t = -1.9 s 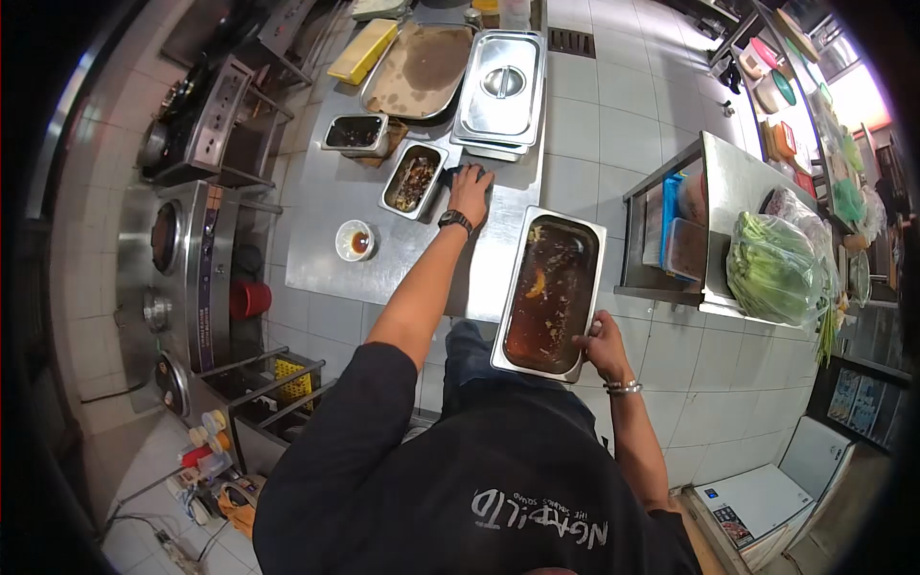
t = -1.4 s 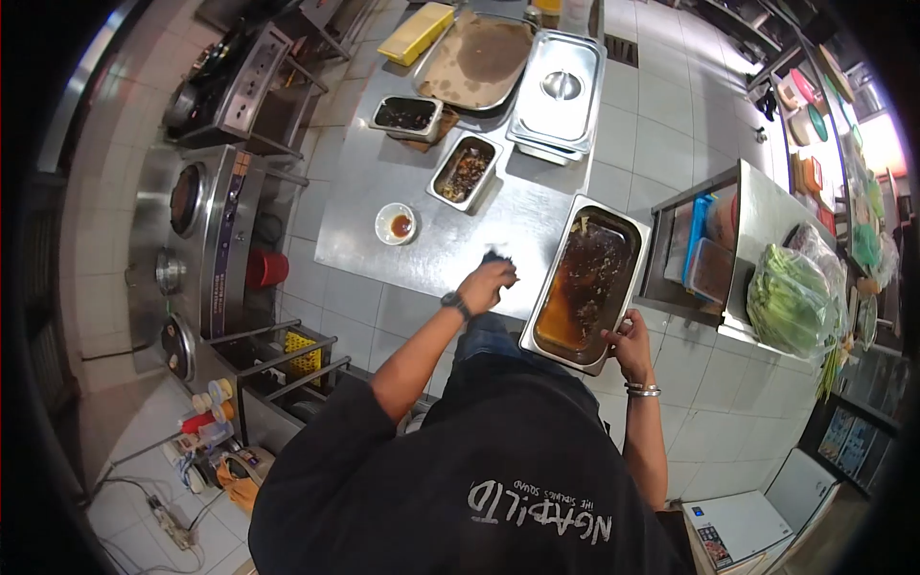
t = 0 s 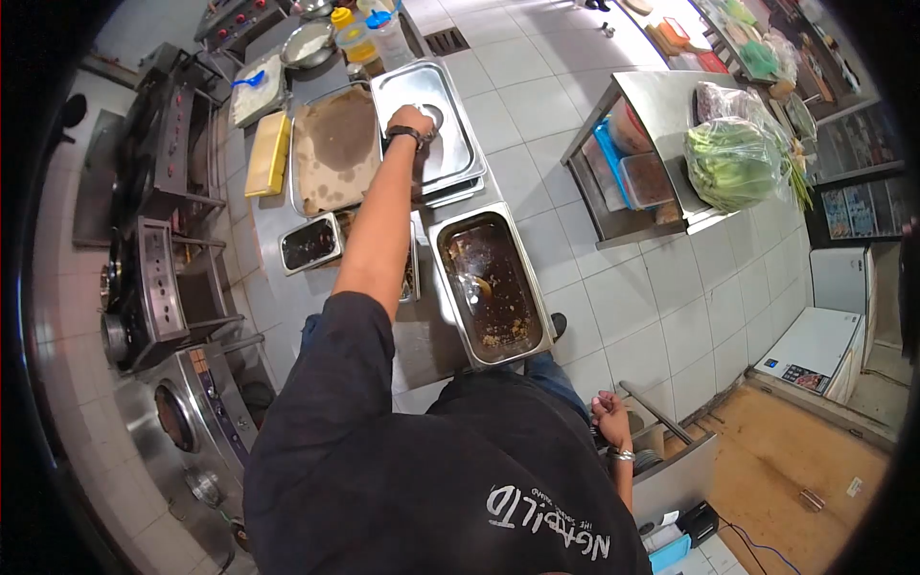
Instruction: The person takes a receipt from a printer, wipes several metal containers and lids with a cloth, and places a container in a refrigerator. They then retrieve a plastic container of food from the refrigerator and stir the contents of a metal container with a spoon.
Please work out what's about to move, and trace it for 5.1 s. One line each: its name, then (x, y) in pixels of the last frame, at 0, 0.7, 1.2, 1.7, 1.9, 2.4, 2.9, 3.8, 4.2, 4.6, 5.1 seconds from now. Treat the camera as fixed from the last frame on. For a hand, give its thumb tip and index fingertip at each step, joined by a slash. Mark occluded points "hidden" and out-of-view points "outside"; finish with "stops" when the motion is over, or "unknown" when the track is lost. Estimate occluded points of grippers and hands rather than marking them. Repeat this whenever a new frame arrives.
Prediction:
large steel pan of brown sauce: (490, 287) (499, 289) (499, 286) (496, 287) (502, 295) (583, 300) (601, 290) (587, 292) (605, 302) (626, 313) (676, 341)
steel pan lid with handle: (425, 124) (498, 299) (496, 286) (494, 287) (500, 295) (588, 293) (604, 284) (591, 285) (610, 296) (631, 308) (682, 338)
small empty steel pan: (454, 191) (454, 191) (454, 191) (454, 191) (454, 191) (456, 180) (312, 319) (338, 298) stops
small steel pan of dark sauce: (310, 244) (310, 244) (310, 244) (310, 244) (310, 244) (310, 244) (310, 244) (308, 247) (301, 215) (409, 172) (455, 175)
left hand: (430, 117)/(418, 116) (505, 300)/(492, 308) (502, 286)/(488, 294) (415, 244)/(407, 256) (390, 211)/(374, 210) (421, 181)/(411, 192) (290, 337)/(292, 348) (281, 255)/(290, 261) (277, 233)/(285, 243) (374, 192)/(386, 199) (417, 185)/(427, 196)
right hand: (595, 396)/(601, 389) (548, 320)/(548, 309) (538, 310)/(547, 299) (534, 313)/(537, 310) (534, 326)/(536, 323) (598, 348)/(605, 338) (613, 336)/(620, 333) (603, 343)/(610, 337) (615, 353)/(624, 348) (630, 363)/(638, 366) (673, 387)/(680, 386)

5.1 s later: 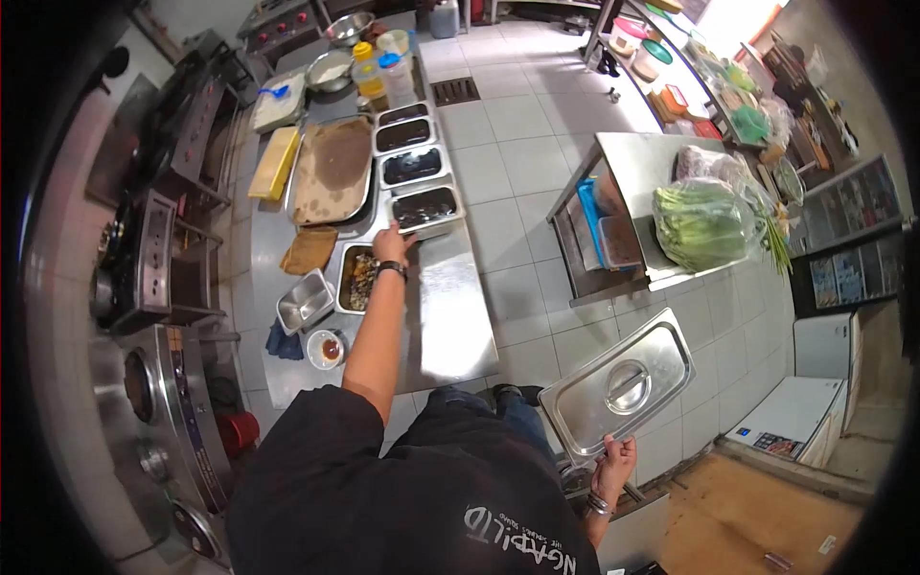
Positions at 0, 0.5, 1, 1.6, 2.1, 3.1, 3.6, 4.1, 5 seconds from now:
large steel pan of brown sauce: (620, 388) (684, 399) (733, 397) (794, 380) (829, 342) (848, 243) (840, 214) (839, 203) (864, 262)
steel pan lid with handle: (625, 385) (689, 399) (737, 399) (797, 380) (830, 342) (849, 242) (841, 213) (839, 201) (865, 261)
small steel pan of dark sauce: (425, 208) (409, 203) (449, 212) hidden hidden hidden hidden hidden hidden
black-framed glass fridge door: (851, 270) (851, 270) (851, 270) (851, 270) (851, 270) (851, 270) (880, 263) (878, 271) (876, 339)
left hand: (393, 214)/(401, 226) (377, 206)/(376, 212) (595, 293)/(591, 282) (804, 353)/(798, 350) (835, 326)/(834, 326) (853, 242)/(852, 239) (849, 221)/(848, 217) (846, 205)/(846, 202) (865, 253)/(865, 251)
right hand: (612, 433)/(620, 434) (683, 439)/(687, 440) (733, 425)/(735, 428) (795, 394)/(796, 397) (833, 358)/(834, 360) (861, 261)/(859, 262) (870, 234)/(873, 234) (868, 231)/(868, 237) (882, 313)/(885, 328)

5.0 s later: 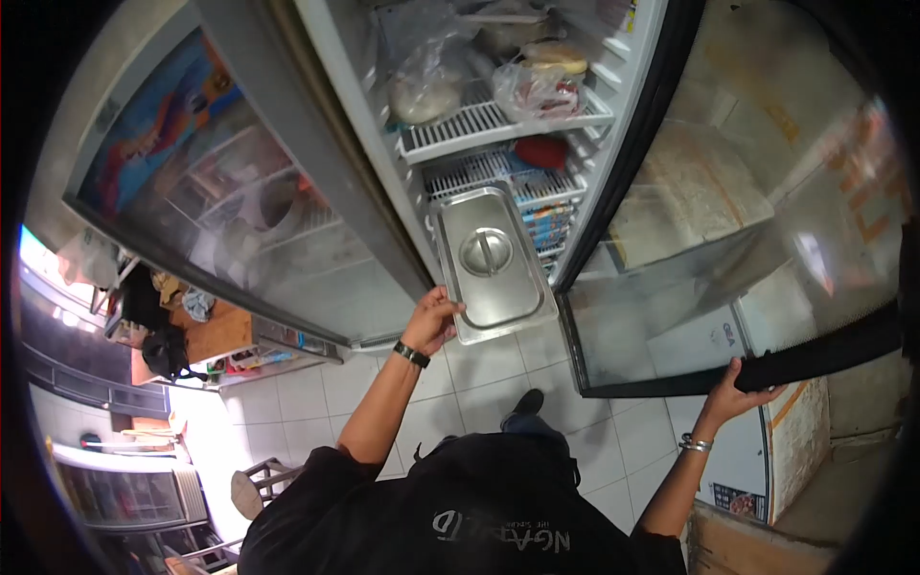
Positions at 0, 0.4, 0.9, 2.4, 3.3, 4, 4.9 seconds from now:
large steel pan of brown sauce: (489, 262) (481, 185) (461, 185) hidden (530, 148) hidden hidden
steel pan lid with handle: (486, 253) (474, 174) (458, 179) hidden (530, 144) hidden hidden
black-framed glass fridge door: (733, 230) (731, 217) (739, 209) (742, 218) (749, 214) (735, 207) (687, 270)
plastic-wrapped white food tray: (503, 17) (503, 17) (503, 17) (503, 17) (531, 2) (496, 202) hidden
left hand: (462, 304)/(454, 297) (463, 204)/(456, 202) (439, 189)/(440, 192) (543, 93)/(549, 97) (527, 22)/(526, 19) (507, 242)/(486, 216) (498, 313)/(513, 291)
right hand: (738, 355)/(784, 375) (778, 333)/(802, 344) (782, 335)/(804, 348) (778, 339)/(796, 351) (779, 335)/(796, 346) (781, 334)/(800, 344) (548, 392)/(604, 356)

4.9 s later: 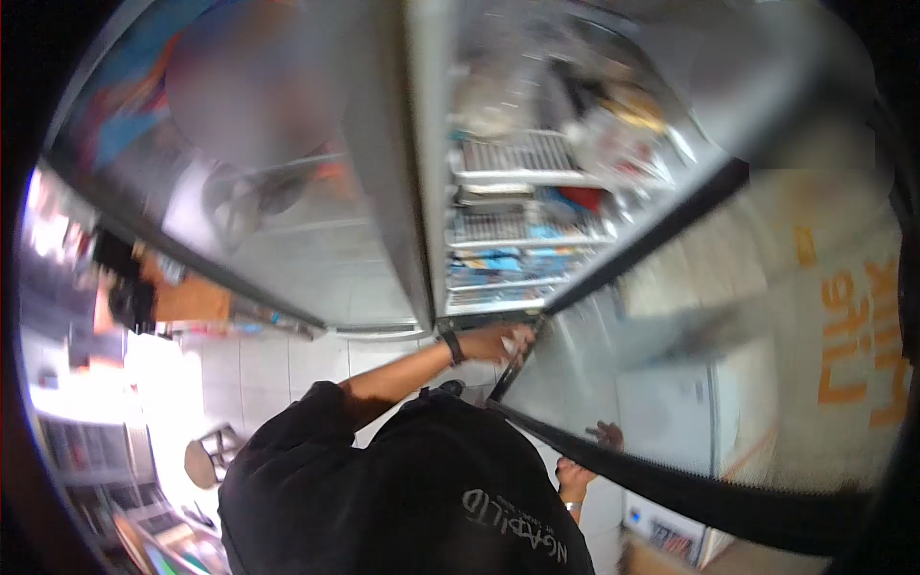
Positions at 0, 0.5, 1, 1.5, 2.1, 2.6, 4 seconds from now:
black-framed glass fridge door: (704, 367) (569, 214) (575, 179) stops
silver-framed glass fridge door: (252, 180) (252, 180) (252, 180) (252, 180) (286, 202) (248, 220) (283, 385)
left hand: (511, 354)/(529, 334) (456, 362)/(441, 309) (436, 397)/(433, 404) (348, 321)/(337, 317) (174, 232)/(149, 217) (175, 272)/(150, 257) (249, 130)/(230, 106)
right hand: (558, 453)/(611, 425) (463, 374)/(490, 335) (482, 418)/(498, 398) (475, 440)/(493, 427) (438, 474)/(459, 462) (375, 522)/(384, 514) (290, 477)/(321, 471)

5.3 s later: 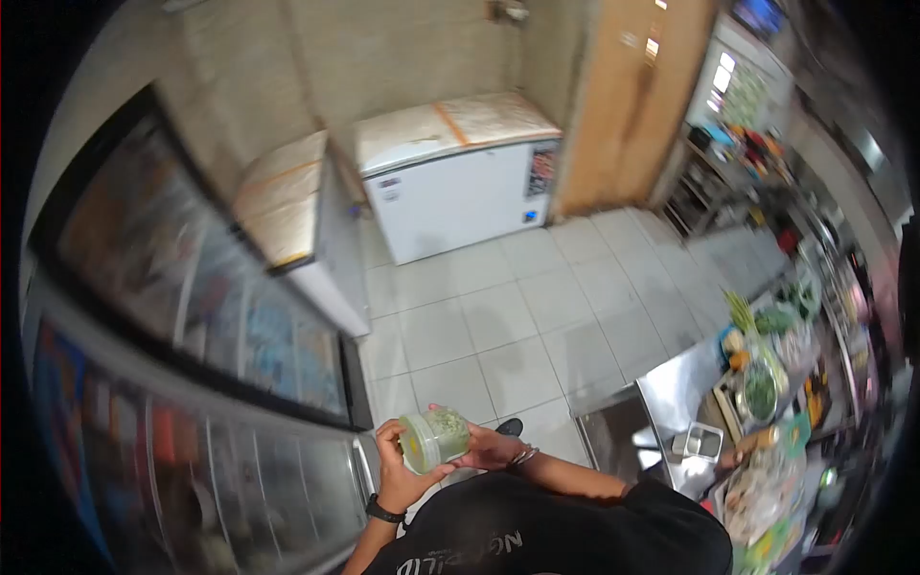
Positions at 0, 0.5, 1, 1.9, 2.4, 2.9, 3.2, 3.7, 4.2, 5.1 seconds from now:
round plastic jar with green lid: (434, 438) (658, 260) (702, 197) (745, 165) (768, 161) (792, 160) (805, 172) (823, 201) (829, 231) (834, 229)
left hand: (452, 468)/(410, 432) (600, 331)/(604, 293) (657, 267)/(671, 246) (709, 201)/(716, 188) (740, 193)/(742, 182) (768, 192)/(771, 189) (783, 201)/(788, 201) (805, 226)/(810, 221) (813, 250)/(819, 248) (821, 271)/(821, 272)
right hand: (475, 443)/(435, 420) (602, 305)/(577, 312) (659, 269)/(640, 264) (717, 209)/(704, 203) (750, 196)/(736, 198) (777, 189)/(777, 199) (791, 204)/(788, 214) (803, 239)/(801, 249) (804, 254)/(800, 263) (797, 243)/(793, 254)

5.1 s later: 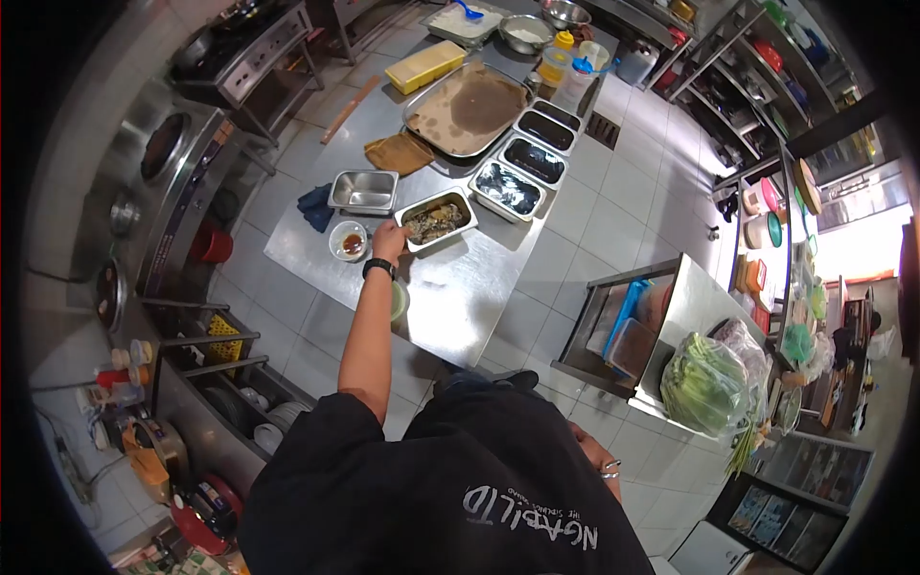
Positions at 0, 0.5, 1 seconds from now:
small steel pan of chopped mixed food: (436, 220) (476, 230) (478, 225)
left hand: (409, 227)/(407, 224) (448, 219)/(445, 217) (461, 216)/(448, 205)

